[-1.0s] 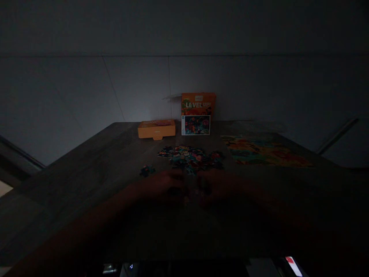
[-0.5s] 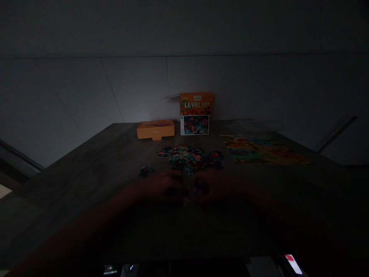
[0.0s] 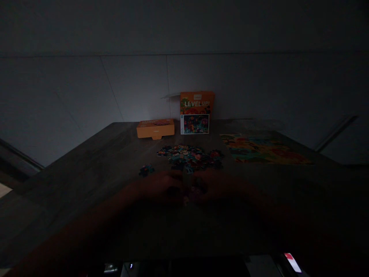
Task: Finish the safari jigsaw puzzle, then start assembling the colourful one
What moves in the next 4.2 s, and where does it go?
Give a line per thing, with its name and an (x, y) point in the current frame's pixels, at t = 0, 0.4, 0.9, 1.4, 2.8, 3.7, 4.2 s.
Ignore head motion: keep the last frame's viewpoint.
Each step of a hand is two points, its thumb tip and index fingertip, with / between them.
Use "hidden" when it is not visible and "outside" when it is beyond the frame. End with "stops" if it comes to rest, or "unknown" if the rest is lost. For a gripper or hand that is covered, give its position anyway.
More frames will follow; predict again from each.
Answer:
left hand: (181, 203)/(190, 195) (181, 204)/(192, 195) (181, 204)/(193, 196) (181, 204)/(192, 195) (181, 204)/(193, 200) (179, 203)/(188, 204) (179, 205)/(185, 210)
right hand: (196, 202)/(194, 189) (196, 203)/(195, 189) (195, 202)/(194, 190) (196, 203)/(194, 189) (196, 203)/(192, 189) (195, 201)/(189, 194) (194, 199)/(192, 198)

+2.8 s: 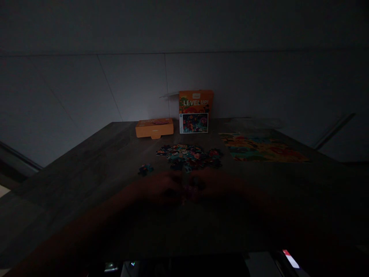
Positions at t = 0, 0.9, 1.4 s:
left hand: (180, 203)/(192, 199) (178, 202)/(187, 202) (178, 204)/(185, 208)
right hand: (195, 201)/(191, 188) (194, 199)/(188, 192) (194, 198)/(191, 197)

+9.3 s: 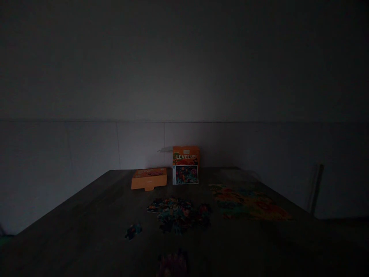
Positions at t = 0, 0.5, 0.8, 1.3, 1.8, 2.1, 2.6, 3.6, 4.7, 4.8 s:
pink and teal jigsaw piece: hidden hidden hidden hidden hidden (189, 215) (180, 222) (176, 221) (176, 248) (173, 265)

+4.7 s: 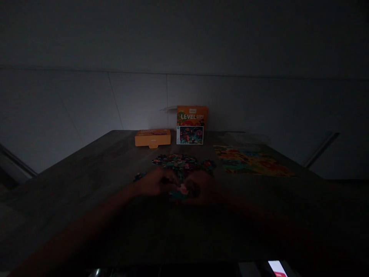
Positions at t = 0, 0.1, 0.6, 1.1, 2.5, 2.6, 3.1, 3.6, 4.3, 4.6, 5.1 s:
pink and teal jigsaw piece: (180, 191) (179, 202) (177, 207) stops
left hand: (177, 188)/(178, 189) (176, 195)/(177, 197) (172, 202)/(175, 201) (173, 203)/(173, 203) (172, 202)/(174, 202) (172, 202)/(173, 201) (173, 202)/(173, 202) (155, 166)/(153, 164) (153, 175)/(154, 172) (157, 173)/(160, 170) (167, 177)/(168, 176)
right hand: (184, 204)/(185, 187) (184, 217)/(185, 199) (184, 225)/(183, 205) (184, 223)/(183, 206) (183, 218)/(184, 215) (183, 216)/(183, 215) (189, 209)/(180, 212) (191, 198)/(184, 200) (191, 196)/(183, 198) (191, 195)/(184, 197) (190, 190)/(188, 187)

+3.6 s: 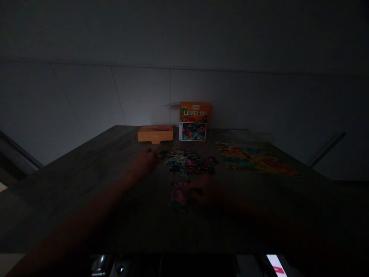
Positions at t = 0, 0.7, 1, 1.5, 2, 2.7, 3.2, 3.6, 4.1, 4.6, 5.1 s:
blue jigsaw piece: hidden hidden hidden hidden (178, 170) (180, 173) (182, 173) (187, 169) (186, 169) (185, 172) (185, 173)
left hand: (157, 161)/(156, 160) (156, 170)/(157, 167) (160, 168)/(162, 165) (169, 172)/(170, 172) (168, 174)/(169, 172) (173, 179)/(178, 168) (178, 175)/(185, 169) (178, 174)/(181, 163) (179, 175)/(179, 170) (178, 177)/(178, 172) (178, 178)/(179, 175)
right hand: (193, 193)/(185, 195) (193, 192)/(185, 193) (192, 190)/(186, 192) (192, 186)/(190, 182) (190, 186)/(190, 182) (188, 185)/(186, 172) (188, 181)/(187, 180) (192, 173)/(198, 179) (191, 173)/(197, 179) (190, 175)/(196, 181) (189, 175)/(191, 178)

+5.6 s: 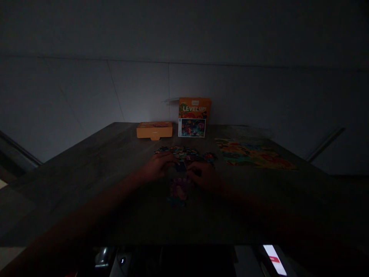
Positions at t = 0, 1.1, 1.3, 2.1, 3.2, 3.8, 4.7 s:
pink and violet jigsaw piece: hidden (186, 164) (182, 166) (183, 164) (184, 177) (187, 180) (189, 185)
left hand: (172, 163)/(177, 163) (177, 174)/(183, 162) (177, 170)/(181, 166) (178, 166)/(180, 162) (180, 193)/(184, 189) (181, 197)/(182, 196) (180, 194)/(186, 192)
right hand: (188, 172)/(187, 172) (193, 162)/(191, 163) (189, 167)/(186, 167) (187, 171)/(186, 162) (187, 189)/(187, 181) (187, 192)/(185, 178) (195, 193)/(196, 185)

